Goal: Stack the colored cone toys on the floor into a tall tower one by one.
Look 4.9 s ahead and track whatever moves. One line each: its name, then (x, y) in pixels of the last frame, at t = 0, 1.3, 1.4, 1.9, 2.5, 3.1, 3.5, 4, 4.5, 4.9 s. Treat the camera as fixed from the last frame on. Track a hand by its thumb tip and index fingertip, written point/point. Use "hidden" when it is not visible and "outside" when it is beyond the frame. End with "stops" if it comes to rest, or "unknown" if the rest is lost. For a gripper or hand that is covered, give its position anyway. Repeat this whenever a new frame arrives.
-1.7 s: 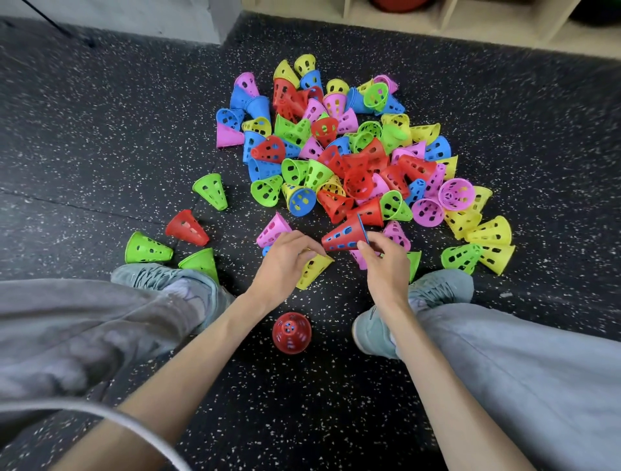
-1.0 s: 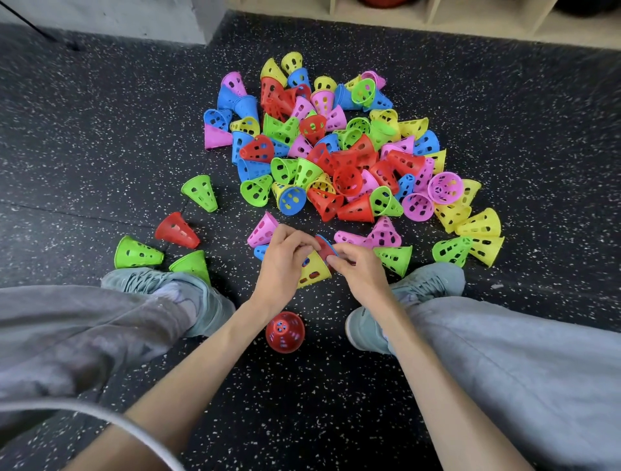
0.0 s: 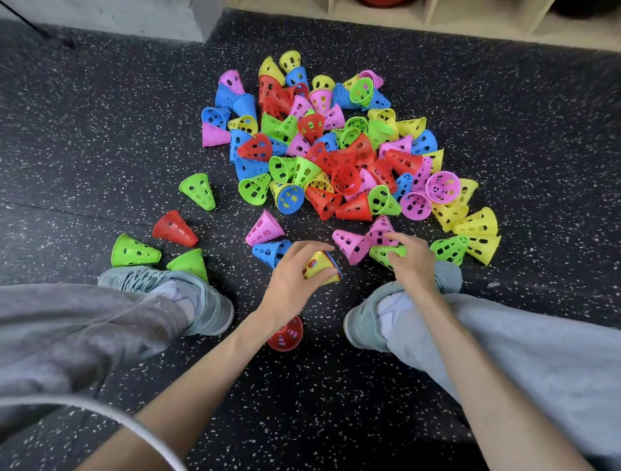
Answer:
yellow perforated cone: (319, 267) (314, 267) (314, 266) (318, 267) (319, 267) (314, 254) (294, 262) (275, 309) (282, 329) (282, 329)
green perforated cone: (386, 254) (325, 258) (324, 257) (329, 261) (331, 259) hidden hidden hidden hidden hidden
pink perforated cone: (351, 245) (351, 245) (351, 245) (351, 245) (351, 243) (321, 277) hidden hidden hidden hidden
left hand: (335, 270)/(334, 250) (333, 273)/(320, 246) (332, 272)/(319, 245) (335, 275)/(320, 243) (335, 275)/(321, 243) (334, 270)/(315, 232) (310, 286)/(297, 244) (274, 332)/(279, 292) (288, 302)/(284, 279) (259, 275)/(258, 259)
right hand: (393, 256)/(382, 237) (324, 266)/(322, 254) (325, 266)/(321, 254) (361, 242)/(353, 231) (365, 246)/(359, 238) (339, 252)/(328, 244) (305, 267)/(305, 261) (283, 311)/(282, 303) (297, 302)/(292, 298) (290, 281)/(283, 277)

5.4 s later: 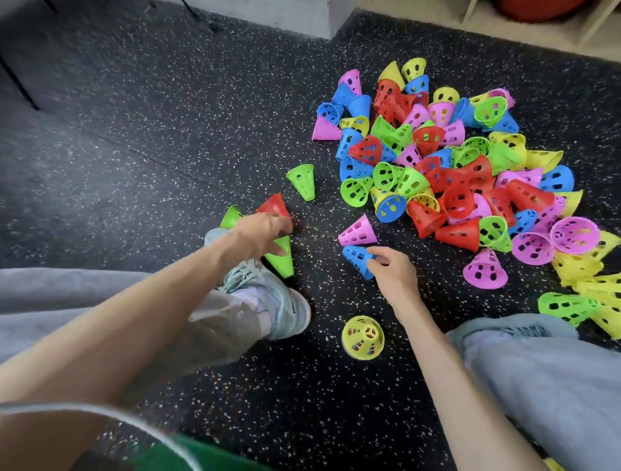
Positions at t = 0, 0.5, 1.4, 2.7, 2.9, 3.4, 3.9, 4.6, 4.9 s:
blue perforated cone: (359, 259) (329, 252) (334, 244) stops
green perforated cone: (231, 218) (231, 218) (253, 220) (281, 199) (278, 204) (295, 208) (304, 207) (313, 205) (328, 207)
red perforated cone: (275, 207) (275, 207) (275, 207) (293, 216) (293, 218) (301, 224) (303, 222) (309, 220) (321, 221)
yellow cone with blue cone nested inside: (388, 205) (388, 205) (388, 205) (388, 205) (388, 205) (386, 204) (385, 205) (382, 214) (367, 205)
left hand: (283, 252)/(286, 229) (291, 242)/(295, 229) (247, 219)/(258, 196) (289, 206)/(289, 186) (285, 215)/(280, 192) (296, 215)/(296, 206) (305, 224)/(307, 210) (314, 218)/(304, 194) (324, 222)/(315, 189)
right hand: (374, 261)/(368, 249) (354, 244)/(342, 238) (340, 228)/(326, 222) (376, 237)/(367, 226) (373, 242)/(366, 228) (390, 205)/(382, 189) (387, 207)/(385, 194) (395, 218)/(396, 203) (384, 210)/(386, 192)

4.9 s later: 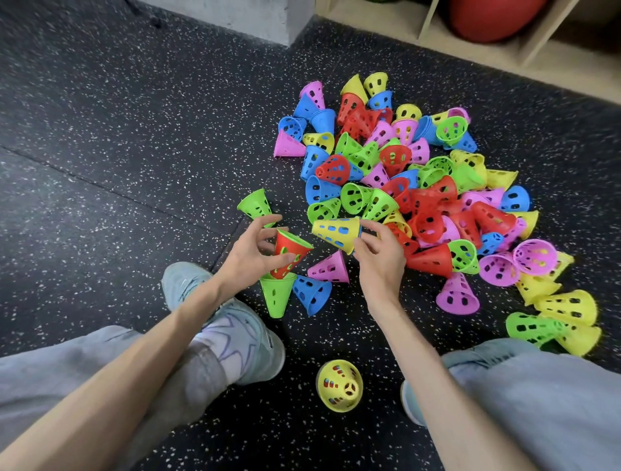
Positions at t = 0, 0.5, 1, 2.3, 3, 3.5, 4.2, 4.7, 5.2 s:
green perforated cone: (296, 238) (309, 248) (302, 249) hidden hidden hidden hidden hidden hidden
red perforated cone: (288, 253) (295, 252) (289, 251) (338, 267) (340, 317) (340, 372) (341, 380) (345, 353) (352, 326)
pink perforated cone: (330, 268) (330, 268) (326, 267) (363, 251) (359, 305) hidden hidden hidden hidden
yellow cone with blue cone nested inside: (338, 233) (314, 247) (306, 248) hidden hidden hidden hidden hidden hidden
left hand: (292, 257)/(281, 219) (302, 255)/(298, 225) (301, 254)/(300, 227) (359, 282)/(355, 239) (350, 317)/(329, 286) (336, 363)/(334, 341) (352, 416)/(356, 374) (357, 380)/(357, 343) (360, 349)/(358, 309)
right hand: (358, 243)/(359, 223) (323, 257)/(316, 239) (335, 255)/(318, 246) (381, 273)/(376, 252) (367, 348)/(376, 311) (359, 403)/(367, 372) (352, 412)/(355, 367) (361, 380)/(361, 345) (376, 348)/(367, 319)

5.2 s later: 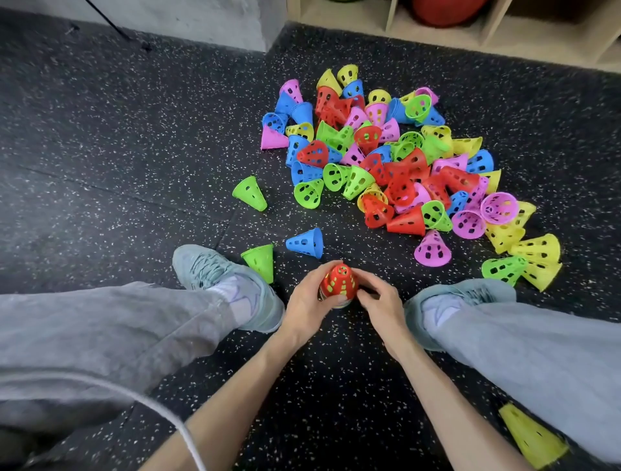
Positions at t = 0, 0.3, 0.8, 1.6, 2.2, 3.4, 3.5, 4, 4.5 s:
blue perforated cone: (307, 243) (307, 243) (307, 243) (307, 243) (307, 243) (306, 233) (313, 231) (301, 227) (302, 232)
green perforated cone: (309, 193) (309, 193) (309, 193) (307, 191) (285, 212) (273, 224) (275, 224) (284, 237) (289, 238)
left hand: (345, 296)/(340, 263) (334, 276)/(329, 245) (265, 247)/(270, 227) (253, 224)/(256, 220) (275, 233)/(261, 199) (279, 233)/(266, 201) (280, 234)/(268, 201) (291, 248)/(288, 214) (295, 247)/(299, 215)
right hand: (359, 294)/(348, 269) (370, 274)/(353, 257) (349, 247)/(332, 238) (312, 205)/(315, 191) (301, 212)/(296, 210) (318, 233)/(312, 227) (327, 225)/(318, 221) (312, 234)/(304, 222) (311, 240)/(301, 227)

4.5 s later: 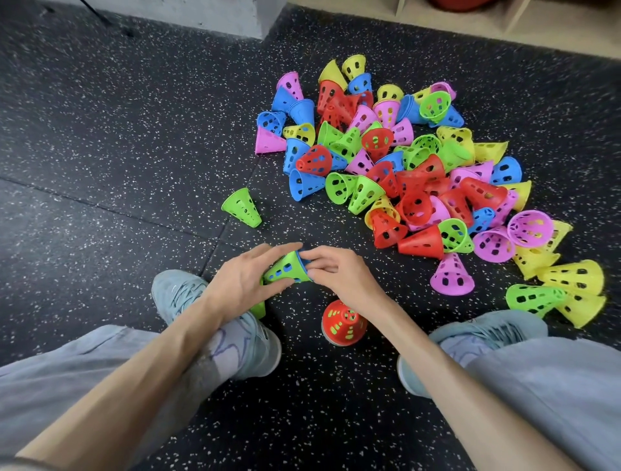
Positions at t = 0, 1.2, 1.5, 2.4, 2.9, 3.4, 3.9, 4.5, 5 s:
pink perforated cone: (451, 276) (463, 271) (468, 261) (434, 261) stops
blue perforated cone: (302, 264) (374, 237) (414, 234) (440, 265) stops
green perforated cone: (286, 269) (369, 242) (411, 239) (443, 271) (439, 269) (435, 267) (440, 267) stops
yellow perforated cone: (574, 277) (574, 277) (574, 277) (574, 277) (574, 277) (574, 277) (574, 277) (565, 273) (558, 270)
left hand: (293, 280)/(298, 241) (366, 255)/(371, 216) (405, 252)/(415, 212) (436, 278)/(440, 235) (435, 277)/(434, 237) (430, 278)/(427, 238) (435, 278)/(428, 236) stops
right hand: (313, 273)/(300, 256) (470, 291)/(460, 280) (506, 279)/(496, 262) (460, 271)/(452, 264) (459, 254)/(445, 244) (503, 238)/(490, 231) (522, 247)/(503, 231) (561, 249)/(541, 237) (606, 286)/(577, 262)

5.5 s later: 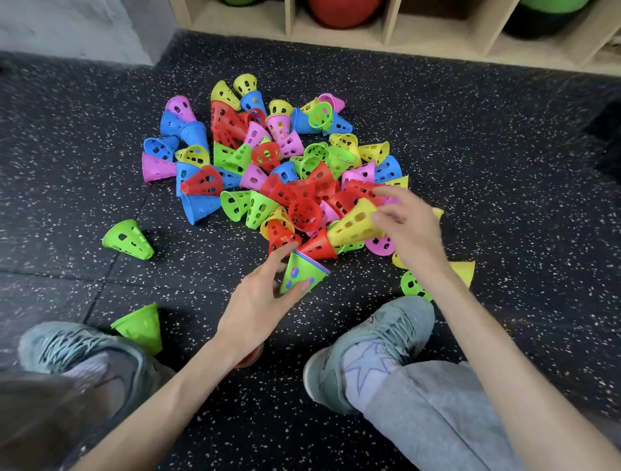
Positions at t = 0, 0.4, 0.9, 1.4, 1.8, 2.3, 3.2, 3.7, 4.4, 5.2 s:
green perforated cone: (302, 273) (299, 272) (288, 273) (276, 269) (281, 269) (286, 268) (227, 283) (194, 294) (179, 329) (226, 345)
yellow perforated cone: (354, 224) (308, 252) (299, 256) (283, 251) (290, 253) (297, 252) hidden hidden hidden hidden
red perforated cone: (342, 203) (342, 203) (342, 203) (342, 203) (342, 206) (345, 220) (226, 257) (217, 278) (214, 329) hidden
left hand: (308, 282)/(297, 242) (306, 283)/(293, 241) (297, 281)/(281, 244) (286, 273)/(264, 242) (290, 273)/(268, 242) (296, 274)/(276, 239) (242, 294)/(210, 241) (208, 302)/(171, 262) (187, 322)/(157, 297) (242, 345)/(232, 319)
right hand: (374, 215)/(373, 191) (317, 255)/(307, 245) (333, 242)/(320, 232) (340, 234)/(326, 223) (350, 208)/(332, 191) (351, 202)/(338, 199) (249, 258)/(235, 256) (232, 281)/(229, 287) (214, 334)/(225, 350) (251, 351)/(251, 355)

